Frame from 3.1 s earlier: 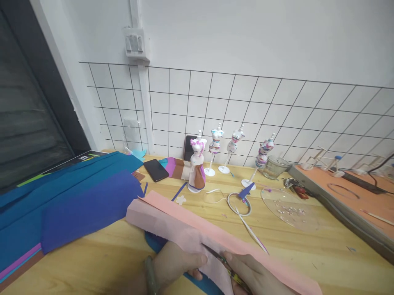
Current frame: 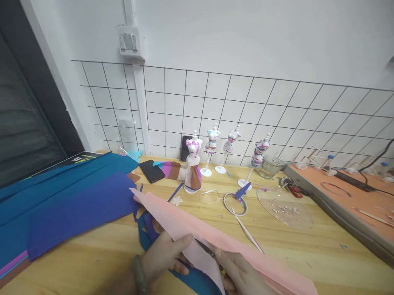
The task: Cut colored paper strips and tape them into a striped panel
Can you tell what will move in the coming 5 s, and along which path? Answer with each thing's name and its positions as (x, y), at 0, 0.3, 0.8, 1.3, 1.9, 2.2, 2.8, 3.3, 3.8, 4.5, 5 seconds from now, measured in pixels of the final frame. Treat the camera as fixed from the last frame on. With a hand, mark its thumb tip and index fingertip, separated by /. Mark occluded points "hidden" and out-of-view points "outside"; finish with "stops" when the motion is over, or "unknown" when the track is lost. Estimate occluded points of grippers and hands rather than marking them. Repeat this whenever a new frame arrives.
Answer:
small scissors with yellow grips: (215, 257) (216, 256) (218, 254) (222, 257) (218, 254) (217, 255) (216, 255) (216, 255) (219, 258) (209, 252) (210, 252)
left hand: (197, 234)/(195, 235) (194, 229)/(189, 227) (196, 240)/(195, 240) (204, 252)/(201, 259) (207, 250)/(204, 252) (206, 251)/(204, 250) (205, 251)/(201, 255) (205, 252)/(203, 257) (206, 250)/(203, 247) (204, 253)/(205, 252) (191, 226)/(188, 230)

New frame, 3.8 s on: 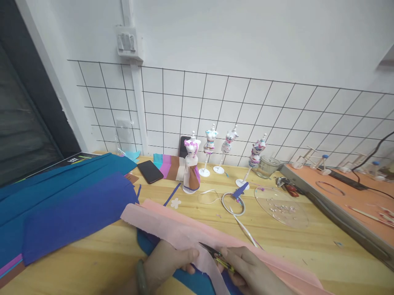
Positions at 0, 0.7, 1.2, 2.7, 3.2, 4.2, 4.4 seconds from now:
pink paper sheet: (196, 235) (195, 233) (196, 229) (194, 233) (191, 231) (187, 229) (187, 229)
small scissors with yellow grips: (218, 257) (208, 252) (209, 252) (221, 258) (215, 252) (204, 243) (204, 243)
left hand: (204, 250)/(202, 247) (202, 253)/(204, 252) (190, 227)/(186, 230) (191, 238)/(186, 227) (194, 239)/(189, 230) stops
right hand: (216, 243)/(227, 271) (209, 240)/(221, 271) (209, 236)/(222, 271) (226, 252)/(223, 278) (215, 262)/(217, 272) (205, 231)/(219, 266) (206, 230)/(221, 267)

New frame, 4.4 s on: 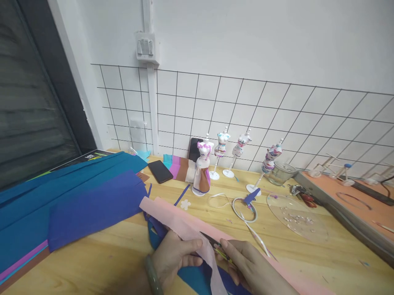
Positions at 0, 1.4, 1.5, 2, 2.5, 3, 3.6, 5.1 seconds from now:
pink paper sheet: (199, 231) (200, 230) (200, 230) (200, 230) (199, 230) (201, 229) (206, 234) (209, 237)
small scissors with yellow grips: (218, 247) (218, 248) (218, 248) (218, 248) (217, 248) (220, 248) (231, 247) (236, 246)
left hand: (206, 239)/(203, 231) (206, 239)/(200, 230) (206, 238)/(200, 230) (206, 239)/(201, 231) (207, 239)/(203, 234) (207, 240)/(201, 234) (206, 238)/(200, 235) (204, 231)/(201, 232)
right hand: (221, 234)/(235, 273) (217, 237)/(232, 262) (217, 236)/(232, 262) (217, 238)/(231, 264) (216, 239)/(229, 263) (219, 238)/(232, 266) (232, 259)/(229, 245) (236, 260)/(242, 264)

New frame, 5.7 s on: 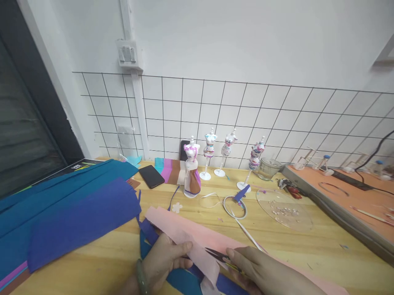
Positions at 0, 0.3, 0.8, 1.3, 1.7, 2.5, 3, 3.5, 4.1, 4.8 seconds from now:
small scissors with yellow grips: (225, 261) (224, 266) (221, 260) (223, 257) (221, 255) (218, 252) (217, 251) stops
left hand: (198, 241)/(193, 236) (198, 242)/(195, 237) (197, 244)/(194, 238) (197, 240)/(199, 237) (197, 234)/(198, 219) (197, 241)/(198, 223) (197, 241)/(197, 222) (198, 240)/(199, 222) (198, 240)/(199, 225) (196, 239)/(198, 229)
right hand: (231, 254)/(234, 276) (226, 253)/(231, 284) (227, 263)/(233, 286) (225, 248)/(226, 273) (221, 241)/(234, 278) (216, 264)/(218, 263) (214, 261)/(221, 267) (215, 259)/(220, 265) (214, 241)/(227, 269) (212, 240)/(227, 269)

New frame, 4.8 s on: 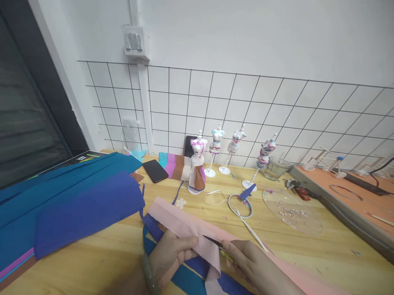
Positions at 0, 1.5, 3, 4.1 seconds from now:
pink paper sheet: (201, 233) (196, 231) (193, 228) (191, 226)
small scissors with yellow grips: (222, 247) (216, 243) (208, 238) (209, 236)
left hand: (202, 237)/(203, 227) (203, 240)/(201, 218) (200, 238)/(201, 214) (194, 230)/(192, 213)
right hand: (218, 238)/(233, 268) (213, 232)/(228, 257) (207, 231)/(220, 260) (212, 251)/(209, 246)

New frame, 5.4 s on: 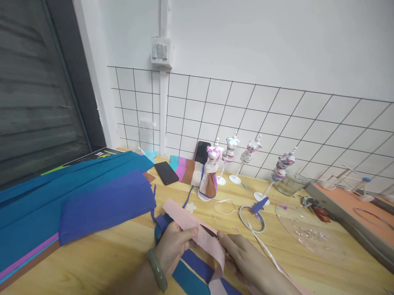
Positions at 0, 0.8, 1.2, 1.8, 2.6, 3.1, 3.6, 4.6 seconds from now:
small scissors with yellow grips: (218, 238) (219, 237) (221, 238) (222, 238) (220, 238) (219, 237) (220, 237) (213, 231)
left hand: (205, 227)/(203, 216) (206, 230)/(206, 220) (206, 229)/(208, 221) (204, 232)/(207, 218) (206, 231)/(207, 221) (206, 231)/(206, 221) (206, 231)/(207, 219) (203, 227)/(202, 224)
right hand: (214, 227)/(228, 257) (215, 227)/(232, 256) (218, 227)/(231, 256) (216, 231)/(228, 258) (218, 230)/(226, 258) (216, 228)/(230, 253) (217, 228)/(231, 254) (207, 228)/(221, 248)

